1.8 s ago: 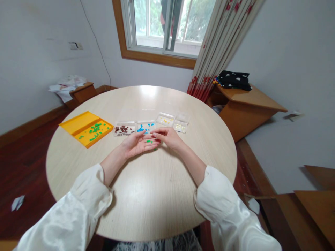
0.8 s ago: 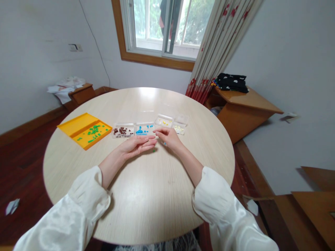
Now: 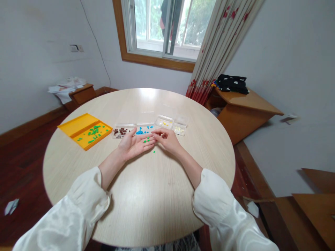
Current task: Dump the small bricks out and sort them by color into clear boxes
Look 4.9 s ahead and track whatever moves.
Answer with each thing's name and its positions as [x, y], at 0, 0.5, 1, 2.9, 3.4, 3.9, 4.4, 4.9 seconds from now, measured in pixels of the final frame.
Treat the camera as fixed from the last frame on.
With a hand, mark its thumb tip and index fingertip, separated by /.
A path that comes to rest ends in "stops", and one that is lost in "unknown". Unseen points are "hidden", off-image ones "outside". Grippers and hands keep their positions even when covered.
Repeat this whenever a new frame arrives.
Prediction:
handful of small green bricks: [147, 140] [133, 130] [99, 127] hidden hidden hidden hidden hidden
pile of mixed-color small bricks: hidden [134, 144] [134, 144] [134, 144] [134, 144] [138, 145] [142, 147] [145, 148]
left hand: [138, 128]/[154, 135] [120, 121]/[137, 123] [84, 124]/[92, 117] [99, 123]/[93, 128] unknown
right hand: [155, 135]/[150, 134] [158, 131]/[153, 130] [158, 133]/[152, 132] [153, 142]/[147, 144] [135, 154]/[131, 141] [119, 158]/[123, 142] [132, 156]/[134, 143] [158, 142]/[161, 132]

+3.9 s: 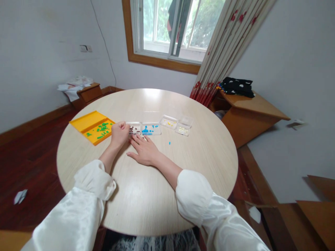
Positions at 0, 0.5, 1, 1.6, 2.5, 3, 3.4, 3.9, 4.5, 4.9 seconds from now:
pile of mixed-color small bricks: [144, 144] [147, 145] [151, 146] [157, 153] [148, 153] stops
left hand: [127, 127]/[122, 131] [135, 137]/[133, 142] [151, 152]/[148, 139] [161, 157]/[159, 142] [144, 150]/[145, 143] [151, 162]/[146, 149] [150, 169]/[148, 154] [150, 169]/[147, 154] [148, 175]/[147, 161] [146, 180]/[145, 163]
right hand: [126, 154]/[130, 140] [139, 153]/[140, 141] [163, 141]/[166, 132] [158, 145]/[156, 137] [148, 160]/[150, 143] [153, 165]/[158, 149] [156, 174]/[160, 157] [155, 174]/[159, 157] [158, 176]/[160, 162] [162, 182]/[162, 164]

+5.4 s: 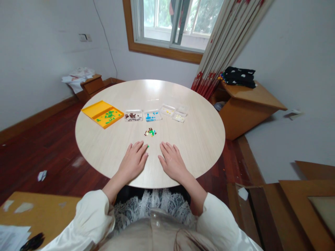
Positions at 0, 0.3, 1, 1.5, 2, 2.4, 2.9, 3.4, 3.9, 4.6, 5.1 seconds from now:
small green brick: [148, 146] [148, 152] [147, 155] [147, 155] [147, 154] [147, 155] [148, 155] [142, 145] hidden hidden hidden
left hand: [147, 154]/[148, 146] [146, 155]/[150, 152] [145, 155]/[147, 156] [146, 155]/[147, 157] [147, 156]/[148, 154] [146, 155]/[147, 156] [146, 155]/[148, 156] [141, 145]/[142, 145] [104, 107]/[102, 105] [111, 113]/[112, 111] [119, 114]/[117, 111]
right hand: [160, 156]/[159, 145] [164, 155]/[157, 149] [166, 152]/[163, 155] [164, 155]/[160, 155] [163, 155]/[160, 158] [163, 157]/[160, 154] [165, 156]/[162, 159] [162, 152]/[160, 154] [162, 152]/[160, 154] [162, 151]/[160, 154] [163, 146]/[158, 147]

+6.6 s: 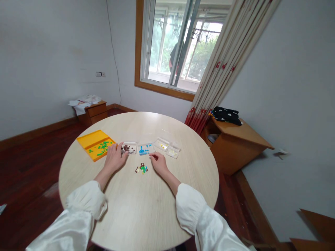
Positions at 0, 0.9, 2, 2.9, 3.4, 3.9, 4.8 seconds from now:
left hand: [127, 151]/[122, 143] [128, 154]/[128, 145] [131, 155]/[129, 147] [136, 158]/[138, 158] [144, 158]/[145, 159] [145, 160]/[146, 161] [112, 141]/[113, 142]
right hand: [151, 156]/[148, 156] [152, 157]/[151, 155] [149, 159]/[148, 159] [148, 160]/[147, 159] [146, 160]/[146, 160] [145, 160]/[145, 162] [145, 162]/[143, 164]

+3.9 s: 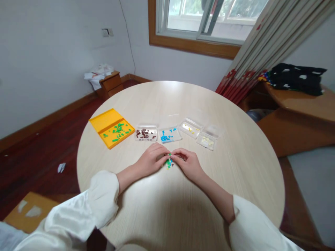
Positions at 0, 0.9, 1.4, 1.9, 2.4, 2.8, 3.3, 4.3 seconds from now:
clear box of blue bricks: [170, 135] [170, 135] [170, 135] [170, 135] [172, 134] [178, 131] [181, 132] [181, 132]
left hand: [169, 156]/[171, 156] [125, 126]/[127, 128] [121, 128]/[122, 128] [137, 136]/[134, 124] [146, 136]/[146, 129] [152, 133]/[154, 126] [153, 137]/[155, 128] [165, 148]/[167, 150]
right hand: [169, 156]/[170, 157] [170, 157]/[166, 160] [171, 157]/[166, 160] [172, 157]/[167, 158] [178, 152]/[175, 139] [180, 149]/[178, 136] [179, 155]/[172, 156] [180, 157]/[173, 161]

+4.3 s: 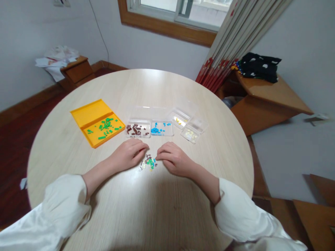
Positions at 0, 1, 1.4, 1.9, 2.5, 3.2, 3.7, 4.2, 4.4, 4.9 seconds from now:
left hand: [146, 149]/[149, 150] [148, 156]/[151, 157] [147, 155]/[151, 157] [146, 153]/[148, 156] [148, 151]/[147, 151] [135, 136]/[136, 135] [134, 135]/[132, 117] [139, 149]/[146, 152] [140, 152]/[151, 153] [141, 157]/[156, 152]
right hand: [163, 157]/[157, 162] [154, 162]/[152, 159] [153, 161]/[153, 161] [160, 154]/[154, 155] [160, 152]/[159, 154] [165, 147]/[162, 130] [158, 160]/[149, 157] [161, 154]/[150, 149] [162, 153]/[152, 150] [162, 151]/[153, 149]

